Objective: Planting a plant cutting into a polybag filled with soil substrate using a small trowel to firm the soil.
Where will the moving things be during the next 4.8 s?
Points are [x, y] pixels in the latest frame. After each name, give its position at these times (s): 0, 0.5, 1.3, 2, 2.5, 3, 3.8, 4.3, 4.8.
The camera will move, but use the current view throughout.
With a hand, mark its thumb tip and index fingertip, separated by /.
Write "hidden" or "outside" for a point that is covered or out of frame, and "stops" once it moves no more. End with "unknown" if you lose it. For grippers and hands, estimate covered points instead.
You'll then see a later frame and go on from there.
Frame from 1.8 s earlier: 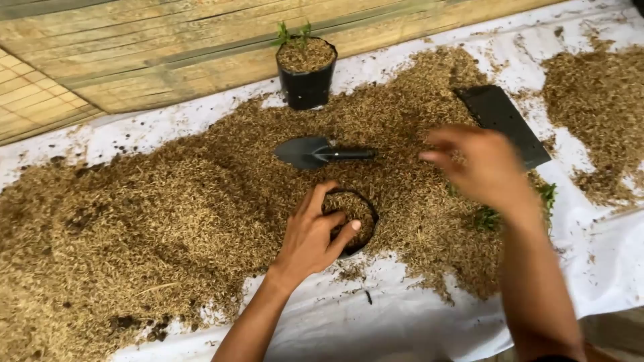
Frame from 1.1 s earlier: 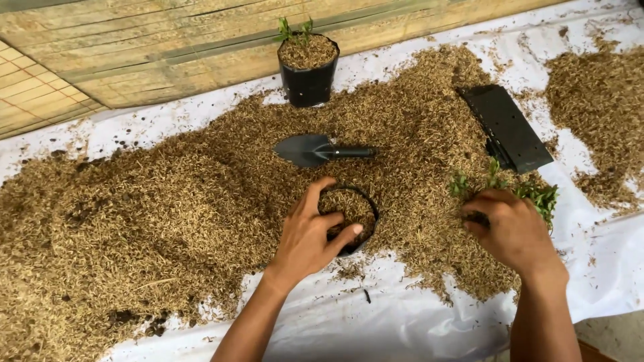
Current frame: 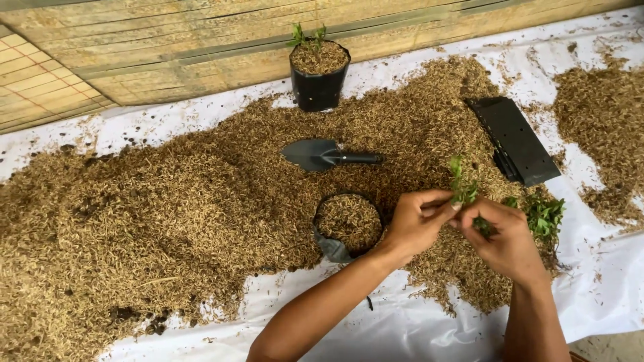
green leafy plant cutting: [461, 186] [456, 183] [454, 183] [422, 162] [330, 163] [308, 156] [309, 176] [340, 177] [342, 181]
left hand: [455, 213]/[462, 198] [454, 203]/[457, 196] [462, 208]/[465, 196] [444, 188]/[448, 183] [348, 188]/[351, 182] [322, 182]/[323, 180] [331, 195]/[327, 186] [344, 200]/[338, 194] [338, 195]/[342, 193]
right hand: [459, 225]/[463, 234] [469, 204]/[478, 195] [471, 205]/[474, 196] [473, 217]/[462, 213] [434, 178]/[440, 168] [331, 194]/[325, 183] [343, 207]/[330, 201] [338, 211]/[335, 210] [341, 202]/[336, 193]

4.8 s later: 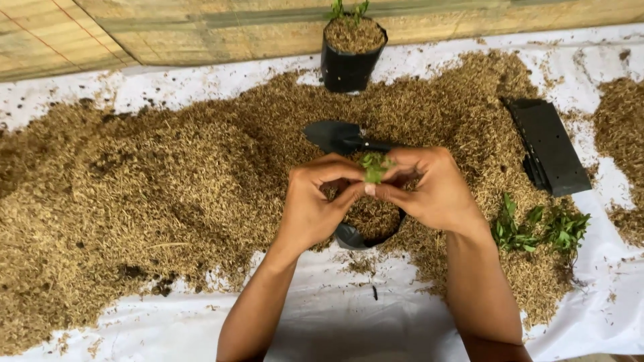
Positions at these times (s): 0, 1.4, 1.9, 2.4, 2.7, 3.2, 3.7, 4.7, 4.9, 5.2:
small black trowel: [352, 141] [352, 141] [352, 141] [353, 141] [397, 137] [445, 201] [419, 198] [428, 203] [413, 209] [430, 180]
green leafy plant cutting: [373, 168] [379, 199] [371, 184] [372, 196] [370, 193] [372, 189] [373, 190] [374, 188] [376, 188] [369, 201]
left hand: [367, 182]/[373, 180] [360, 211]/[368, 207] [355, 202]/[359, 198] [359, 210]/[362, 201] [357, 207]/[360, 200] [364, 207]/[367, 196] [366, 204]/[368, 197] [354, 205]/[365, 197] [358, 205]/[366, 199] [357, 213]/[364, 209]
right hand: [369, 190]/[366, 180] [389, 212]/[368, 203] [395, 209]/[379, 198] [371, 160]/[373, 144] [412, 148]/[412, 132] [457, 188]/[478, 177] [412, 194]/[441, 193] [445, 175]/[476, 170] [428, 182]/[456, 182] [440, 172]/[468, 147]

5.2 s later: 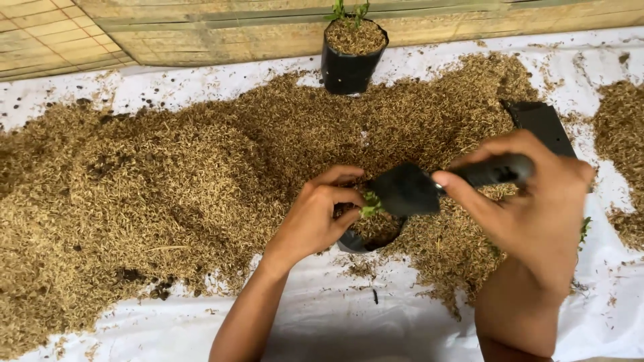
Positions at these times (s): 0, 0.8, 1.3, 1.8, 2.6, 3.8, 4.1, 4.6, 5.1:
small black trowel: [433, 185] [429, 180] [425, 211] [448, 139] [369, 148] [434, 197] [429, 182] [400, 182] [408, 178]
green leafy plant cutting: [370, 205] [378, 206] [368, 189] [377, 193] [377, 194] [381, 216] stops
left hand: [358, 217]/[366, 213] [369, 216]/[374, 209] [361, 206]/[367, 200] [366, 213]/[370, 203] [348, 214]/[358, 194] [370, 220]/[371, 216] [373, 221]/[370, 210] [326, 209]/[355, 169] [313, 216]/[348, 173]
right hand: [443, 177]/[472, 152] [434, 172]/[457, 144] [432, 202]/[460, 182] [455, 132]/[489, 121] [387, 156]/[380, 148] [461, 211]/[462, 186] [446, 179]/[453, 150] [409, 182]/[408, 163] [431, 178]/[421, 157]

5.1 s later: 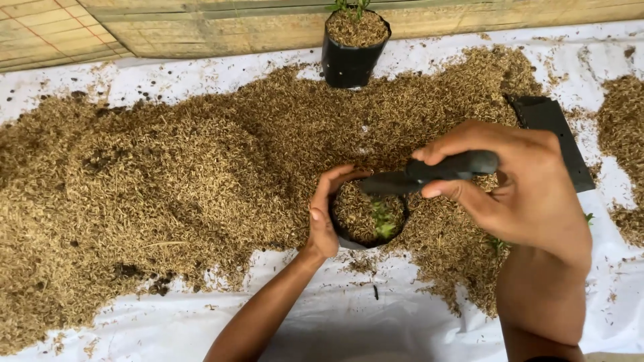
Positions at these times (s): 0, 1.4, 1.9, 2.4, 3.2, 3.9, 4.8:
small black trowel: [415, 176] [392, 181] [380, 181] [450, 176] [428, 211] [414, 218] [443, 199]
green leafy plant cutting: [382, 220] [382, 220] [382, 220] [382, 220] [372, 192] [375, 194] [379, 201]
left hand: [316, 214]/[351, 170] [319, 187]/[375, 183] [330, 192]/[382, 178] [383, 216]/[375, 189] [370, 200]/[374, 191] [374, 204]/[374, 198] [377, 207]/[376, 201]
right hand: [438, 177]/[428, 155] [408, 177]/[383, 182] [397, 176]/[374, 181] [461, 166]/[483, 146] [440, 201]/[474, 193] [416, 218]/[449, 204] [447, 198]/[477, 173]

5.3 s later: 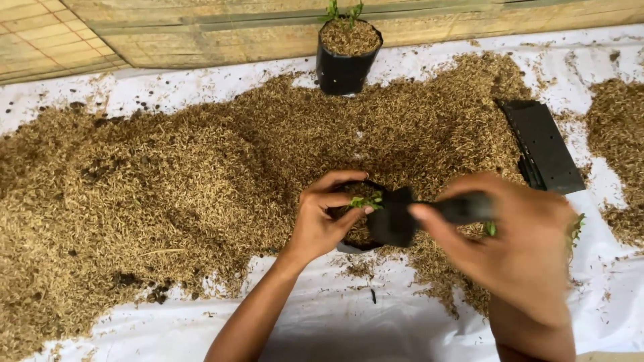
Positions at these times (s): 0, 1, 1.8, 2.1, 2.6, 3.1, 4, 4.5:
small black trowel: [413, 215] [372, 184] [371, 174] [375, 177] [394, 185] [394, 201] [344, 146] [410, 147]
green leafy plant cutting: [366, 202] [382, 205] stops
left hand: [368, 209]/[368, 205] [378, 250]/[324, 183] [377, 262]/[332, 171] [313, 196]/[358, 163] [327, 181]/[387, 176] [314, 183]/[376, 175] [299, 170]/[297, 156] [368, 242]/[361, 176]
right hand: [419, 214]/[443, 193] [383, 179]/[369, 186] [379, 166]/[373, 163] [385, 170]/[378, 169] [397, 183]/[406, 166] [398, 190]/[419, 174] [364, 153]/[355, 144] [436, 152]/[427, 139]

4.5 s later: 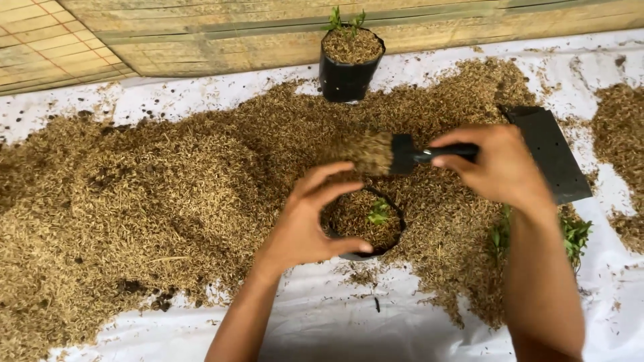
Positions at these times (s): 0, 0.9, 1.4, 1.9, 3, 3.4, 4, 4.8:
small black trowel: [413, 155] [452, 206] [458, 204] [439, 207] [410, 196] [404, 201] [423, 205] [429, 212]
green leafy plant cutting: [378, 211] [359, 225] [357, 224] [358, 235] stops
left hand: [370, 251]/[363, 185] [356, 229]/[373, 217] [355, 226]/[368, 214] [354, 216]/[367, 192] [312, 199]/[371, 182] [333, 172]/[392, 185] [341, 168]/[395, 194] [377, 285]/[326, 190]
right hand: [439, 160]/[430, 147] [484, 216]/[471, 193] [496, 215]/[484, 195] [457, 217]/[463, 195] [428, 185]/[434, 157] [423, 200]/[423, 173] [430, 209]/[449, 180] [429, 209]/[462, 177]

